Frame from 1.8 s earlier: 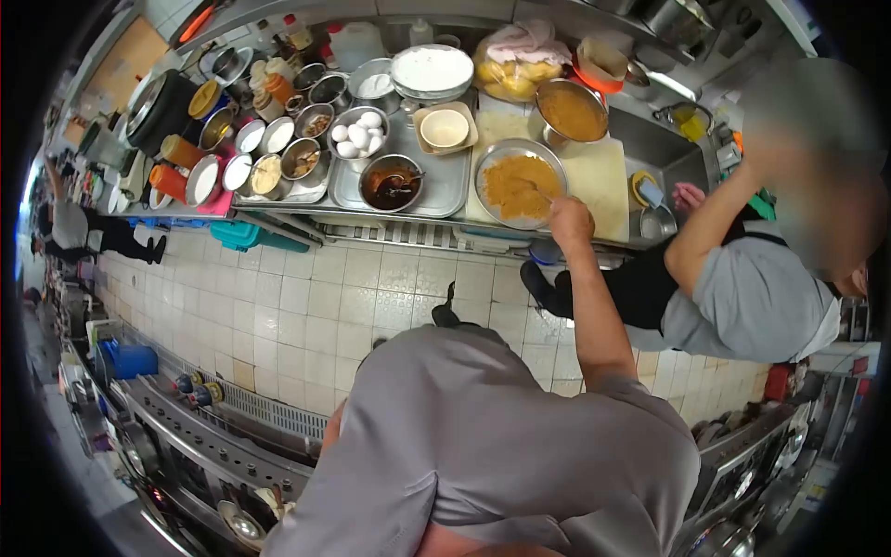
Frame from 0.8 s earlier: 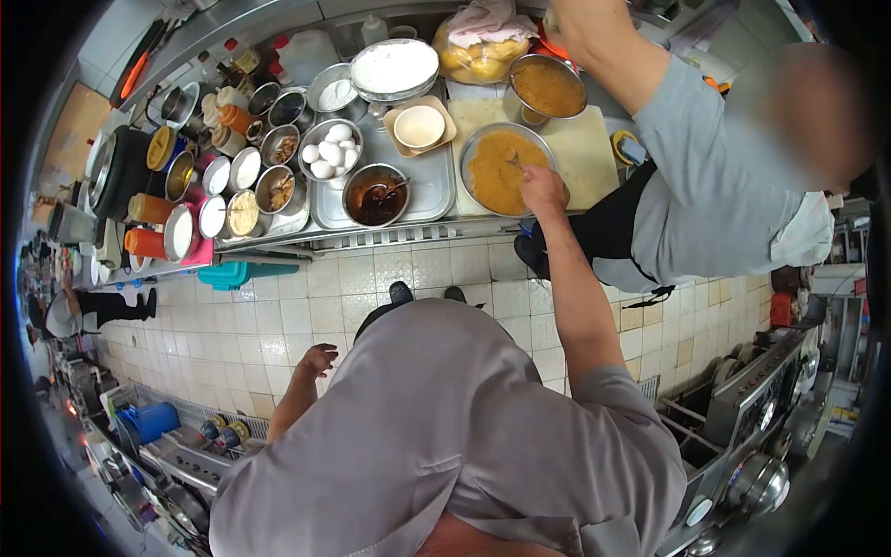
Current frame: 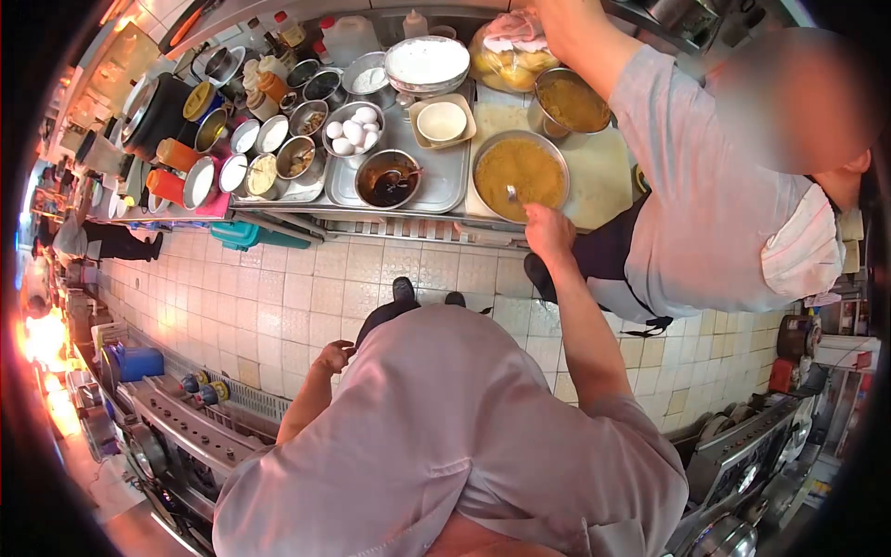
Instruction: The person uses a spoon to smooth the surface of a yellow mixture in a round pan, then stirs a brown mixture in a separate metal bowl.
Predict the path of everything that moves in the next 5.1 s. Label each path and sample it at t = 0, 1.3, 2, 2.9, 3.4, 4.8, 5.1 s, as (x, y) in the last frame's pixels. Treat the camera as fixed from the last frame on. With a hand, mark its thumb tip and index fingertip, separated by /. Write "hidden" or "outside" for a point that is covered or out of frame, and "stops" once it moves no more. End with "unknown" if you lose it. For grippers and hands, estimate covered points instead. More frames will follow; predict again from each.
metal spoon: (517, 199) (551, 191) (533, 174) (520, 151) (496, 172) (529, 193) (522, 188)
left hand: (352, 353)/(356, 345) (471, 198)/(465, 175) (484, 200)/(468, 164) stops
right hand: (531, 215)/(525, 208) (565, 218)/(562, 210) (548, 200)/(541, 191) (536, 176)/(528, 171) (518, 192)/(508, 185) (550, 216)/(542, 213) (542, 211)/(533, 208)

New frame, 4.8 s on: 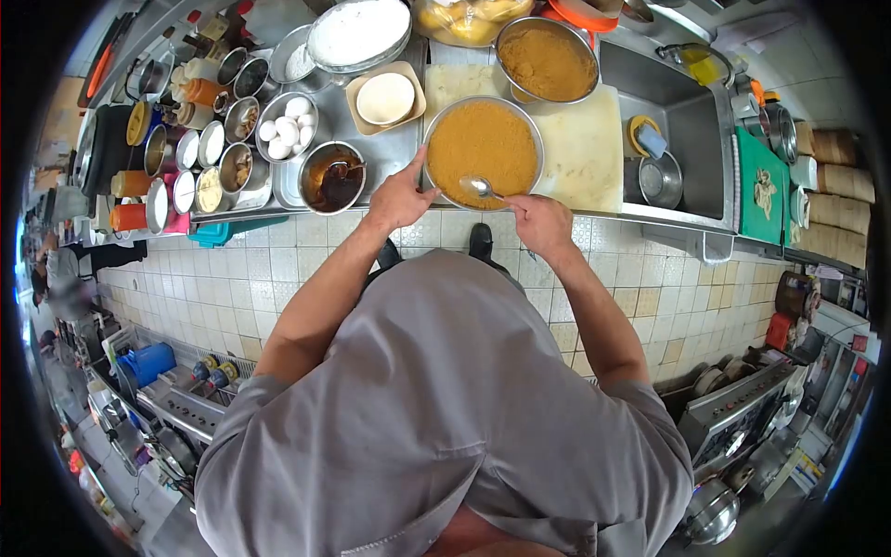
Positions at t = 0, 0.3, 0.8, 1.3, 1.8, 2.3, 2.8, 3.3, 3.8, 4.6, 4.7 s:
metal spoon: (487, 191) (476, 189) (513, 149) (495, 198) (471, 186) (462, 141) (488, 120) (511, 134) (481, 173) (500, 197) (496, 197)
left hand: (439, 195)/(420, 148) (439, 190)/(420, 145) (430, 173)/(411, 131) (449, 206)/(415, 157) (448, 202)/(417, 154) (442, 189)/(421, 137) (447, 189)/(423, 132) (477, 215)/(429, 175) stops
right hand: (519, 207)/(509, 202) (507, 205)/(497, 199) (541, 166)/(534, 162) (526, 206)/(519, 204) (503, 196)/(498, 195) (493, 144)/(486, 143) (513, 126)/(509, 127) (538, 140)/(533, 138) (507, 169)/(497, 163) (528, 193)/(517, 189) (527, 193)/(516, 188)

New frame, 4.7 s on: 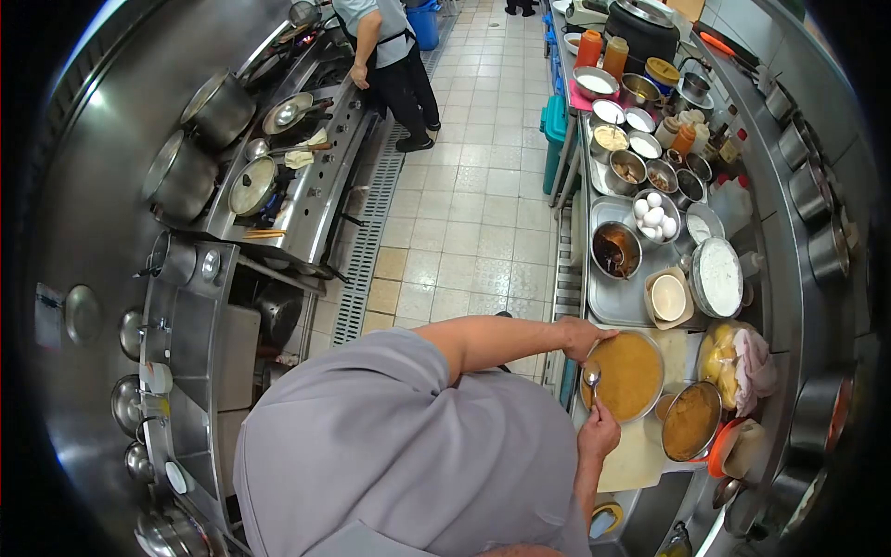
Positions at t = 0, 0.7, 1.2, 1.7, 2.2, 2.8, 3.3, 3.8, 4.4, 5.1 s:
metal spoon: (593, 384) (595, 389) (599, 396) (614, 395) (613, 373) (612, 362) (604, 373) (603, 371) (593, 380) (597, 375)
right hand: (596, 409)/(598, 400) (597, 415)/(600, 406) (599, 415)/(601, 409) (609, 419)/(611, 412) (610, 394)/(615, 385) (607, 386)/(611, 378) (602, 390)/(607, 383) (597, 392)/(602, 386) (590, 400)/(594, 395) (596, 397)/(600, 390)

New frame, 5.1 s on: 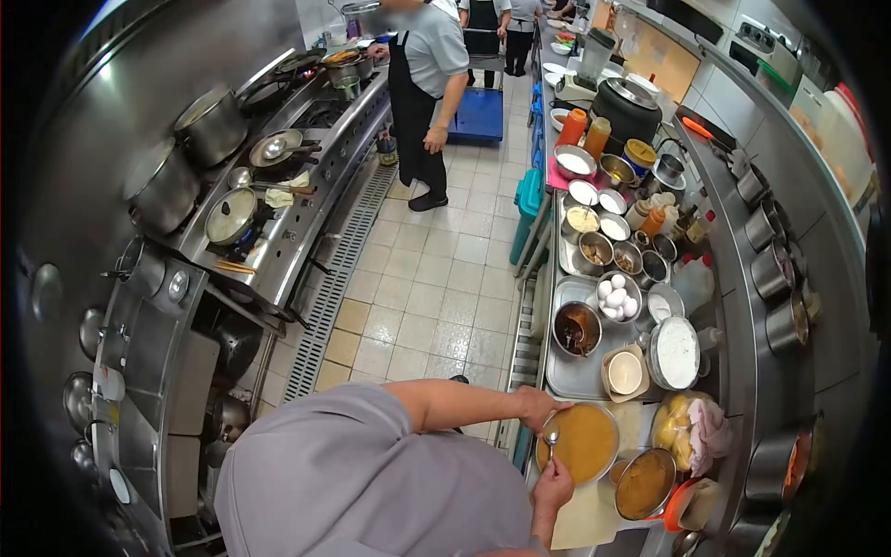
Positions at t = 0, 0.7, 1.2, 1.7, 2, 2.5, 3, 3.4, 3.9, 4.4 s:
metal spoon: (551, 444) (578, 430) (601, 433) (607, 448) (605, 455) (582, 442) (564, 468) (555, 470) (561, 451) (548, 455)
right hand: (550, 464)/(554, 457) (585, 448)/(582, 442) (602, 450)/(601, 443) (600, 467)/(603, 459) (595, 472)/(600, 465) (579, 465)/(585, 458) (564, 485)/(567, 480) (557, 487)/(558, 483) (556, 471)/(557, 464) (547, 477)/(551, 467)

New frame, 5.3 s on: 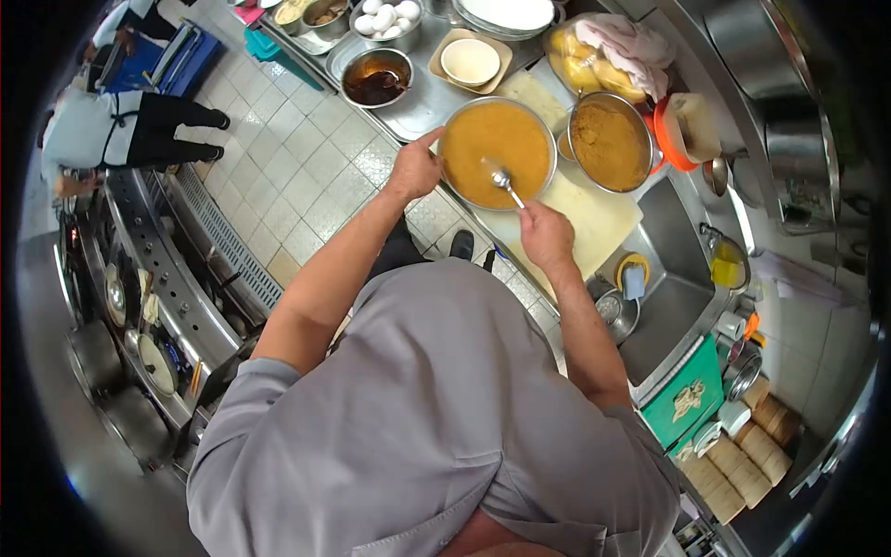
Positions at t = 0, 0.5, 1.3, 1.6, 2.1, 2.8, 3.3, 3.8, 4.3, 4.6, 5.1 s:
metal spoon: (508, 188) (516, 188) (503, 174) (476, 190) (468, 183) (459, 168) (473, 193) (486, 203) (498, 209) (503, 208) (530, 176)
left hand: (442, 164)/(440, 130) (447, 181)/(433, 135) (443, 183)/(436, 127) (448, 192)/(434, 135) (446, 194)/(431, 137) (445, 192)/(431, 134) (442, 180)/(441, 130) (446, 192)/(435, 135) (444, 189)/(433, 134) (443, 187)/(441, 125) (448, 194)/(440, 134)
right hand: (521, 213)/(520, 203) (536, 212)/(528, 201) (524, 195)/(516, 186) (503, 214)/(490, 202) (497, 209)/(486, 200) (475, 188)/(473, 176) (497, 209)/(495, 203) (508, 219)/(504, 214) (520, 224)/(514, 219) (526, 223)/(523, 218) (548, 196)/(546, 192)

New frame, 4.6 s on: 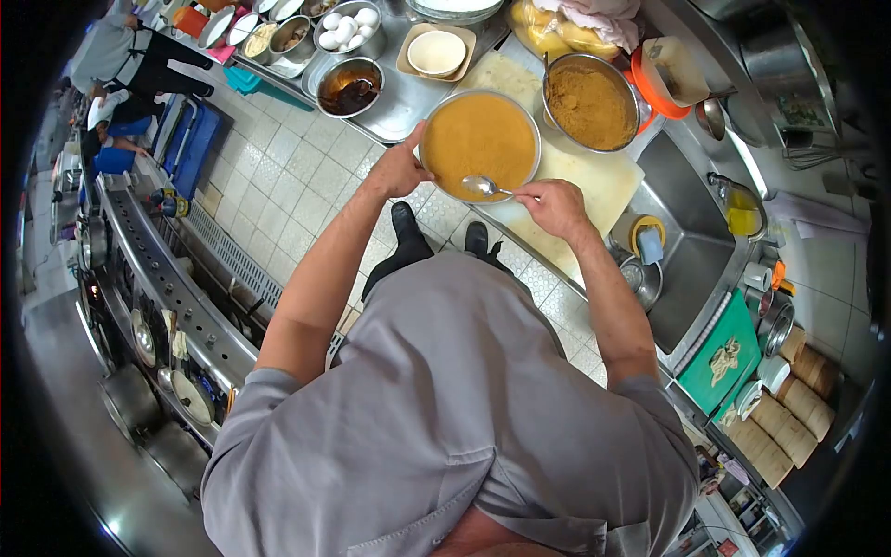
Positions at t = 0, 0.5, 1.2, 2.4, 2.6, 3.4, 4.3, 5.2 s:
metal spoon: (494, 188) (517, 151) (482, 132) (456, 137) (452, 142) (473, 146) (503, 118) (466, 175)
left hand: (432, 178)/(419, 119) (437, 183)/(419, 127) (438, 185)/(418, 128) (436, 169)/(421, 137) (435, 169)/(421, 135) (439, 169)/(428, 133) (417, 145)/(422, 123) (426, 178)/(411, 144)
right hand: (520, 199)/(517, 194) (538, 169)/(536, 165) (504, 151)/(497, 144) (466, 160)/(465, 155) (464, 166)/(461, 161) (495, 157)/(487, 151) (524, 139)/(517, 135) (491, 194)/(487, 189)

